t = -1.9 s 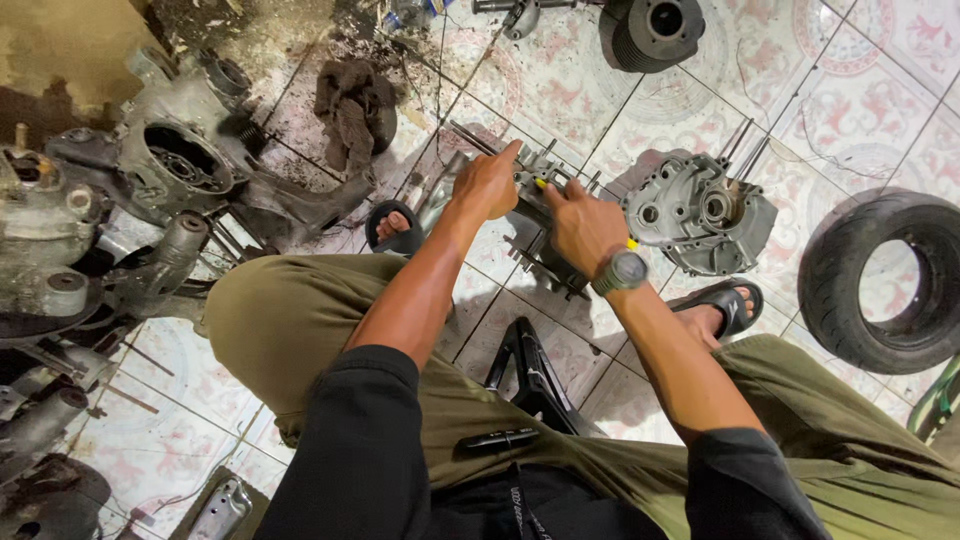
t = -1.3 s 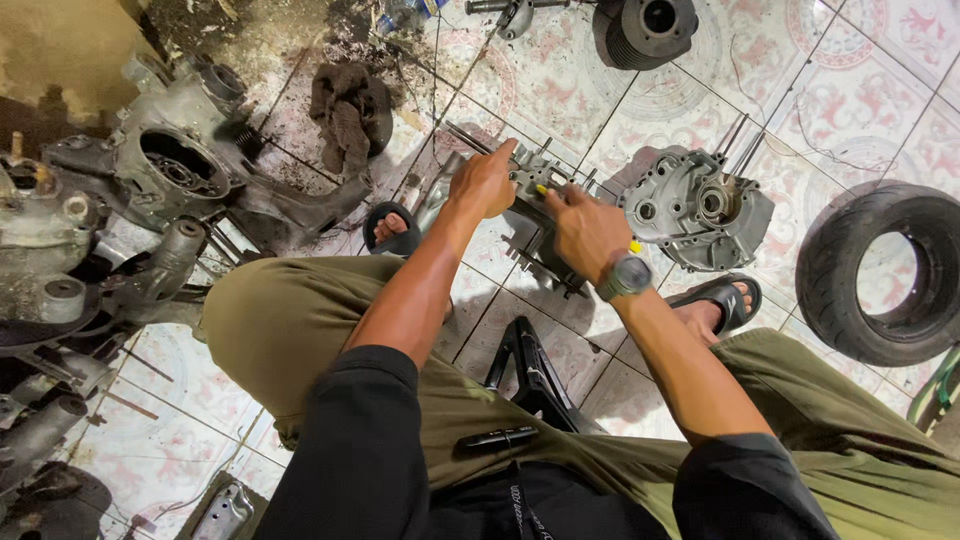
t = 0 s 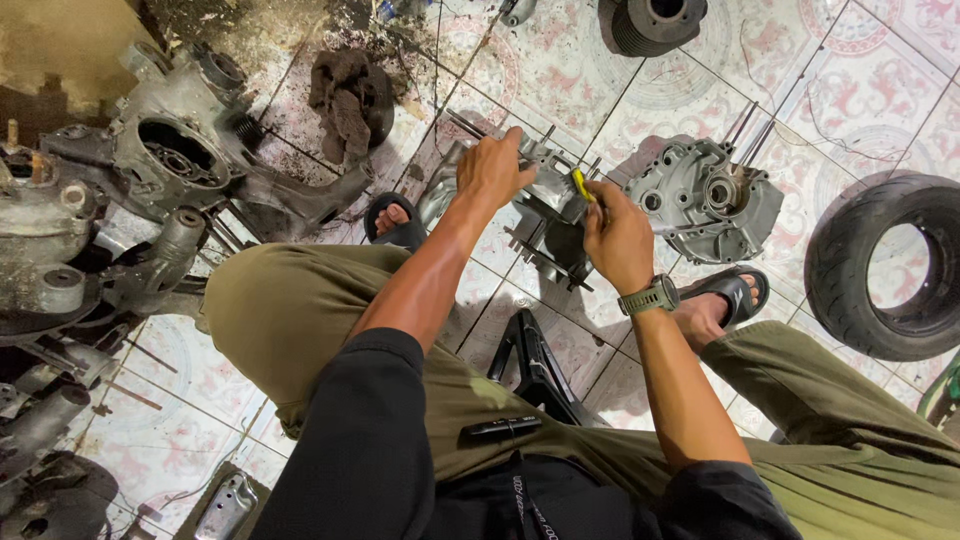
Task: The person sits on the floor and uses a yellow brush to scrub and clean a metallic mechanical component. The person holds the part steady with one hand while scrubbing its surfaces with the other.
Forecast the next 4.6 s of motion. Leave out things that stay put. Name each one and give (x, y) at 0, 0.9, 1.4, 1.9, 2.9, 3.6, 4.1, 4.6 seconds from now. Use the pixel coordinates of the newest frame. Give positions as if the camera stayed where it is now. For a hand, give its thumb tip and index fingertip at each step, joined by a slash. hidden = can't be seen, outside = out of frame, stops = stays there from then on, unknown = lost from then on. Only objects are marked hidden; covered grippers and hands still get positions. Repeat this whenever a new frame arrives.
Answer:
yellow toothbrush: (590, 198) (581, 195) (591, 204) (600, 201) (576, 129) (582, 109) (575, 120) (583, 117)
left hand: (534, 169)/(518, 138) (524, 159)/(523, 137) (506, 172)/(518, 134) (505, 177)/(522, 132) (522, 175)/(509, 172) (536, 176)/(503, 169) (538, 179)/(504, 179) (538, 177)/(505, 178)
right hand: (594, 207)/(585, 186) (588, 215)/(576, 198) (570, 205)/(550, 190) (577, 203)/(560, 193) (552, 149)/(549, 145) (559, 127)/(555, 130) (548, 147)/(551, 145) (562, 140)/(553, 136)

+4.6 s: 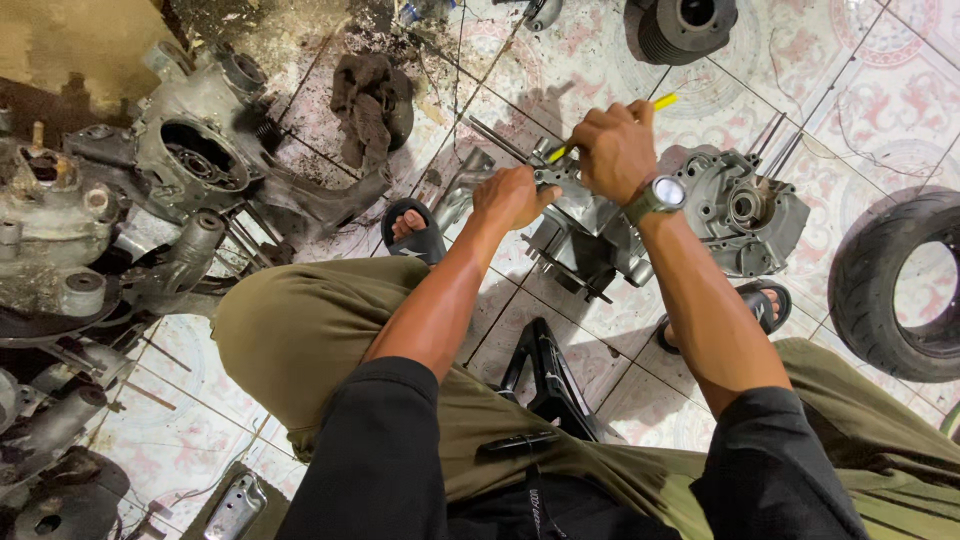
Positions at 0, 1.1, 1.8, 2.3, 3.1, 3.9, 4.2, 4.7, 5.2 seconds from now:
yellow toothbrush: (610, 129) (609, 128) (625, 133) (603, 126) (610, 150) (630, 153) (644, 207) (638, 212) (629, 212)
left hand: (560, 188)/(525, 188) (557, 193)/(530, 190) (556, 190)/(529, 188) (561, 190)/(526, 192) (558, 188)/(528, 182) (559, 192)/(531, 178) (548, 196)/(531, 177) (552, 212)/(538, 171) (535, 201)/(538, 173)
right hand: (588, 152)/(578, 148) (583, 145)/(579, 147) (593, 142)/(591, 141) (573, 151)/(571, 149) (576, 161)/(575, 165) (592, 158)/(596, 163) (613, 200)/(609, 200) (605, 201)/(602, 202) (599, 205)/(596, 207)

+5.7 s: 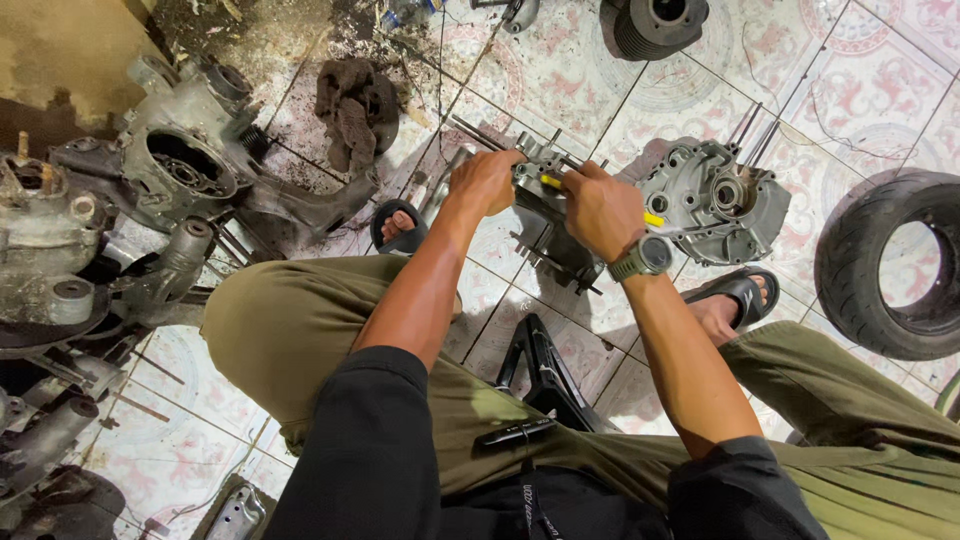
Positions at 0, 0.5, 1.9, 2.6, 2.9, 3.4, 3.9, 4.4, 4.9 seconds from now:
yellow toothbrush: (602, 199) (615, 200) (647, 191) (648, 185) (620, 182) (631, 183) (627, 185) (614, 201) (611, 200)
left hand: (510, 186)/(524, 164) (507, 163)/(498, 169) (550, 205)/(529, 128) stops
right hand: (569, 193)/(568, 196) (585, 198)/(584, 194) (615, 194)/(609, 190) (612, 191)/(605, 190) (586, 192)/(580, 191) (594, 192)/(593, 190) (589, 192)/(588, 190) (578, 199)/(581, 200) (575, 196)/(575, 195)

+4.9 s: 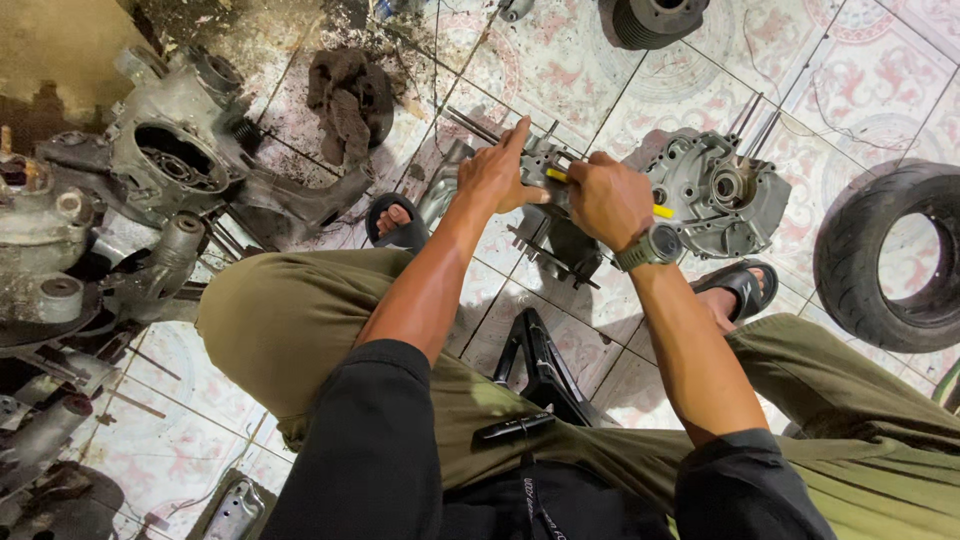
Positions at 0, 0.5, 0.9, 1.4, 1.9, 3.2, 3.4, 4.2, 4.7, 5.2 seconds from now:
yellow toothbrush: (609, 193) (602, 191) (606, 195) (607, 196) (602, 193) (658, 207) (623, 218) (640, 209) (607, 187) (605, 221)
right hand: (573, 190)/(573, 189) (567, 184)/(566, 188) (569, 189)/(570, 191) (569, 190)/(573, 192) (569, 183)/(570, 188) (633, 205)/(624, 192) (603, 213)/(598, 202) (617, 203)/(618, 199) (609, 197)/(609, 193) (597, 191)/(599, 192)

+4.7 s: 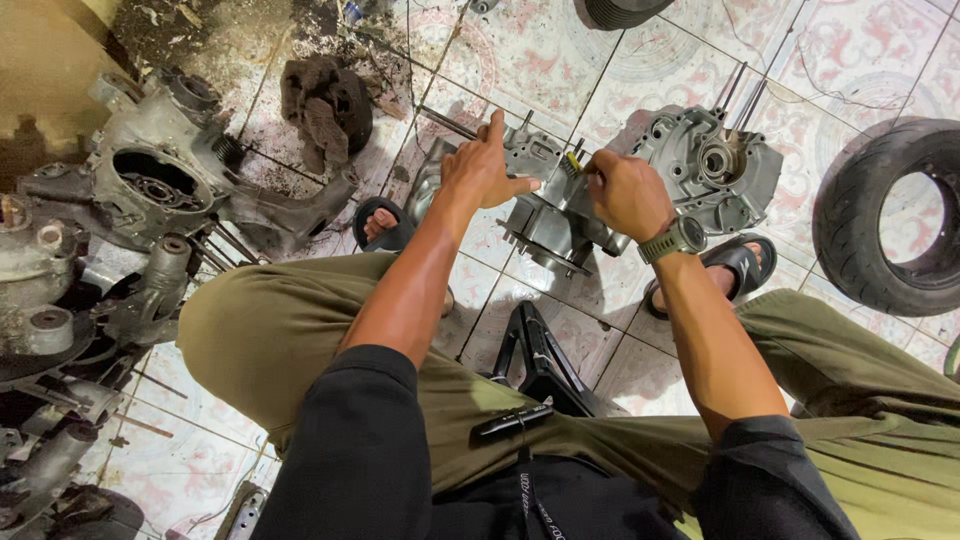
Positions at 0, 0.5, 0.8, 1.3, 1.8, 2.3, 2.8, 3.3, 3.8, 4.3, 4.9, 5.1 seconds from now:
yellow toothbrush: (588, 172) (589, 207) (575, 202) (573, 203) (573, 198) (568, 206) (565, 209) (574, 192) (569, 201) (564, 206) stops
right hand: (590, 182)/(590, 178) (577, 177)/(580, 178) (573, 172)/(579, 172) (575, 179)/(579, 175) (577, 175)/(580, 174) (571, 181)/(577, 181) (568, 183)/(573, 182) (578, 167)/(581, 166) (575, 173)/(579, 172) (570, 181)/(577, 181) stops

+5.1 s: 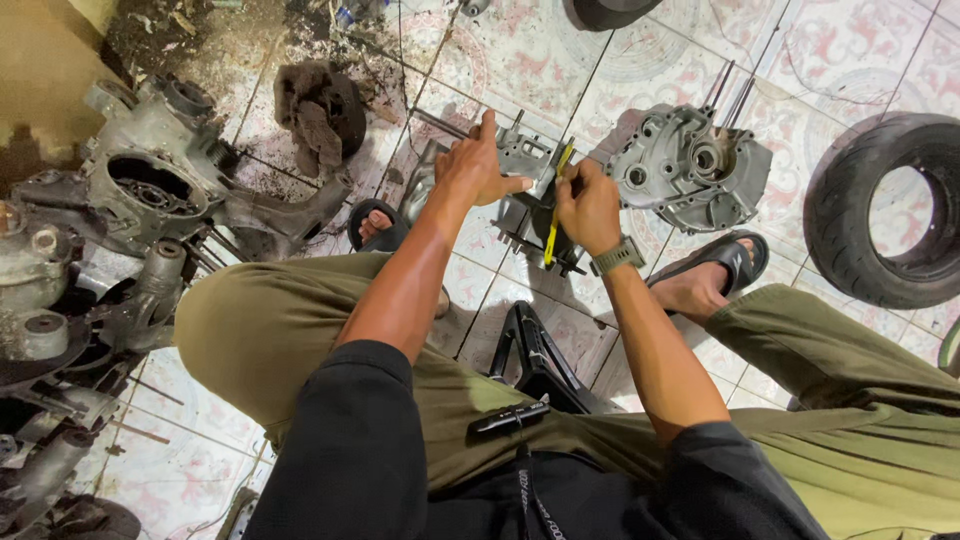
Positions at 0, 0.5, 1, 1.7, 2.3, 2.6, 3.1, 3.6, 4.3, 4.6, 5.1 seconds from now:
yellow toothbrush: (557, 206) (560, 203) (576, 175) (581, 182) (581, 186) (582, 191) (581, 187) (583, 191) (583, 192) (578, 197) (581, 187)
right hand: (562, 177)/(565, 182) (565, 175)/(570, 175) (587, 147)/(589, 144) (581, 181)/(583, 182) (585, 187)/(585, 185) (584, 194)/(588, 193) (584, 189)/(589, 188) (586, 193)/(591, 193) (585, 190)/(588, 191) (580, 199)/(586, 200) (581, 190)/(588, 187)

